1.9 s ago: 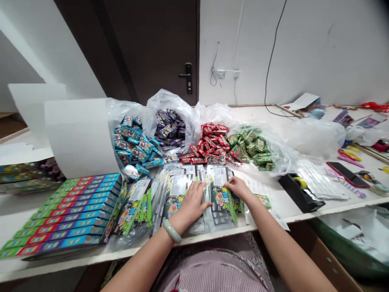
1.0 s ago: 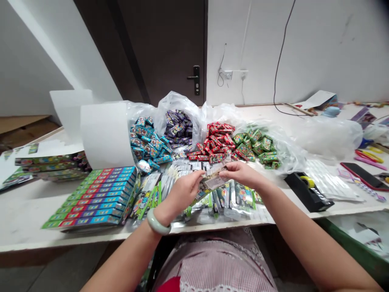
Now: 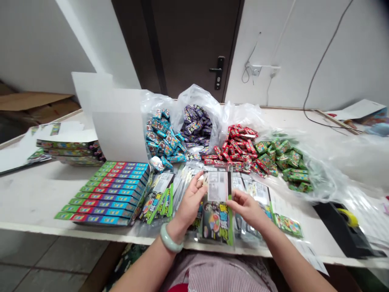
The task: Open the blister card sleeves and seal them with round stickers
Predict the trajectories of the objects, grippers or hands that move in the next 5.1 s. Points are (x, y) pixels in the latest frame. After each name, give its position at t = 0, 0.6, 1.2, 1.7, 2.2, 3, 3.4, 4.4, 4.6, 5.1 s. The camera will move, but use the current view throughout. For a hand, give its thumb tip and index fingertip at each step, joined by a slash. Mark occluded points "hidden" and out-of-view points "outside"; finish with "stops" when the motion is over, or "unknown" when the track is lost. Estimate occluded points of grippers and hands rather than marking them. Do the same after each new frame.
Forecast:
black and green blister card sleeve: (217, 206) (220, 221) (220, 216) (220, 217) (220, 218) (224, 218) (229, 218) (231, 216) (233, 218) (227, 217)
clear round sticker: hidden hidden hidden hidden hidden hidden hidden (304, 206) (262, 192) (227, 187)
left hand: (209, 187)/(206, 173) (210, 188)/(211, 188) (215, 185)/(213, 186) (216, 187)/(215, 188) (214, 198)/(216, 195) (219, 195)/(222, 194) (220, 188)/(218, 187) (225, 188)/(223, 187) (227, 190)/(227, 190) (223, 190)/(226, 191)
right hand: (225, 201)/(228, 203) (232, 192)/(228, 192) (228, 185)/(229, 184) (227, 188)/(227, 189) (234, 197)/(230, 195) (237, 199)/(237, 199) (258, 193)/(254, 187) (303, 205)/(306, 209) (265, 190)/(265, 194) (227, 186)/(231, 190)

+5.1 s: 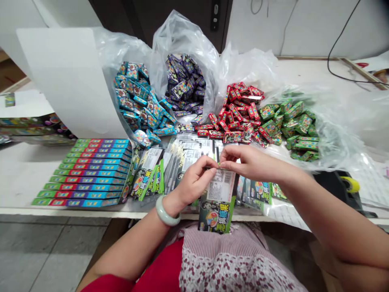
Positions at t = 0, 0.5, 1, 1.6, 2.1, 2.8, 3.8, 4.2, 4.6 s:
black and green blister card sleeve: (218, 200) (218, 201) (200, 173) (198, 168) (200, 171) (197, 164) (200, 173) (201, 174) (202, 171)
small green packet: hidden hidden hidden (274, 127) (248, 156) (241, 157) (237, 166) (232, 172) (228, 166)
left hand: (215, 169)/(219, 170) (220, 172)/(216, 166) (188, 148)/(184, 142) (185, 166)/(181, 152) (204, 183)/(214, 160) (202, 177)/(207, 148) (203, 188)/(208, 157) (207, 192)/(210, 157) (205, 184)/(206, 155)
right hand: (220, 165)/(225, 169) (219, 165)/(223, 165) (255, 136)/(252, 133) (277, 130)/(275, 134) (257, 150)/(253, 146) (243, 170)/(242, 146) (244, 182)/(230, 155) (239, 183)/(223, 158) (231, 160)/(230, 146)

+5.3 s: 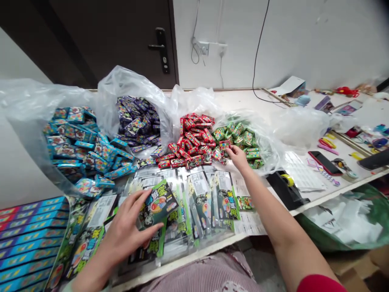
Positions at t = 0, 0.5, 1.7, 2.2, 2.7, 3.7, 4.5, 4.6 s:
black and green blister card sleeve: (151, 208) (157, 211) (129, 226) (119, 224) (122, 226) (126, 226) (119, 228) (111, 232)
small purple packet: hidden hidden (151, 159) (159, 170) (172, 187) (171, 184) hidden hidden
left hand: (159, 218)/(153, 189) (164, 224)/(159, 193) (140, 245)/(124, 207) (133, 236)/(115, 203) (135, 239)/(119, 207) (137, 242)/(126, 207) (135, 244)/(117, 209) (130, 246)/(110, 212)
right hand: (224, 150)/(223, 151) (202, 181)/(205, 164) (149, 163)/(150, 157) (161, 160)/(166, 166) (169, 178)/(171, 172) (172, 197)/(160, 175) (144, 210)/(131, 200) (136, 191)/(129, 186)

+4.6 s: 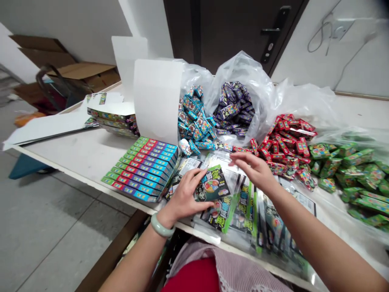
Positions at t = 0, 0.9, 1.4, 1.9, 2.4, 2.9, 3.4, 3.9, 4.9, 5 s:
black and green blister card sleeve: (205, 186) (206, 186) (222, 195) (226, 190) (246, 231) (243, 243) (257, 215) (244, 220) (228, 227) (228, 231)
small green packet: hidden hidden hidden hidden hidden hidden (219, 186) (208, 191) hidden hidden
small red packet: hidden hidden hidden hidden hidden hidden (236, 201) (225, 206) hidden hidden
small purple packet: hidden hidden hidden hidden hidden hidden (261, 216) (246, 220) hidden hidden
small blue packet: hidden (257, 168) (252, 195) (245, 184) (250, 193) (240, 204) (293, 236) (273, 242) (232, 201) (231, 203)
left hand: (214, 205)/(210, 171) (211, 201)/(210, 171) (222, 214)/(228, 179) (225, 207)/(226, 175) (245, 211)/(239, 191) (240, 232)/(233, 196) (214, 206)/(228, 209) (202, 209)/(210, 213) (214, 237)/(213, 228) (212, 241)/(212, 228)
right hand: (230, 166)/(224, 158) (267, 168)/(262, 161) (248, 181)/(250, 179) (251, 191)/(247, 182) (258, 208)/(254, 195) (250, 221)/(249, 210) (315, 248)/(318, 257) (285, 247)/(287, 260) (241, 233)/(237, 214) (241, 233)/(237, 218)

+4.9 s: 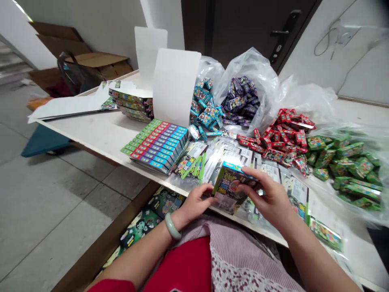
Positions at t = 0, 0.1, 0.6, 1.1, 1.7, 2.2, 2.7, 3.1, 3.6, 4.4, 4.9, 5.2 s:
black and green blister card sleeve: (231, 189) (231, 191) (241, 196) (222, 211) (221, 211) (222, 202) (228, 197) (232, 194) (243, 218) (246, 215) (244, 213) (243, 212)
small blue packet: (236, 169) (235, 170) (259, 189) (222, 205) (221, 205) (222, 195) (231, 183) (239, 173) (248, 186) (251, 186) (248, 183) (249, 183)
left hand: (217, 201)/(217, 195) (216, 203)/(216, 194) (175, 176)/(175, 167) (182, 175)/(181, 167) (186, 177)/(185, 168) (192, 179)/(191, 169) (194, 187)/(195, 169) (221, 190)/(219, 166) (235, 196)/(239, 181) (248, 180)/(244, 181) (243, 182)/(246, 182) (244, 191)/(248, 186)
right hand: (243, 187)/(240, 173) (243, 189)/(240, 175) (244, 207)/(240, 196) (239, 217)/(230, 213) (235, 215)/(226, 210) (237, 210)/(229, 201) unknown

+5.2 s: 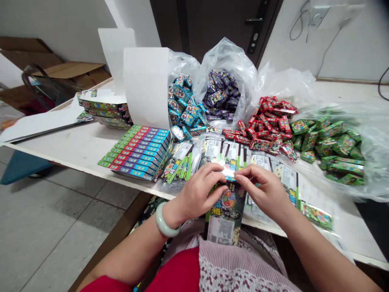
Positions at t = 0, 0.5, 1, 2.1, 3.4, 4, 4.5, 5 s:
black and green blister card sleeve: (225, 212) (228, 210) (228, 209) (225, 208) (228, 215) (224, 215) (233, 210) hidden
left hand: (225, 189)/(228, 183) (229, 190)/(231, 181) (229, 188)/(231, 178) (227, 184)/(225, 177) (222, 188)/(219, 184) (216, 188)/(217, 186) (223, 180)/(225, 176) unknown
right hand: (237, 177)/(235, 181) (238, 178)/(237, 180) (238, 171)/(237, 177) (235, 171)/(233, 174) (235, 188)/(232, 183) (239, 193)/(233, 183) (267, 185)/(262, 174) (330, 192)/(325, 188)

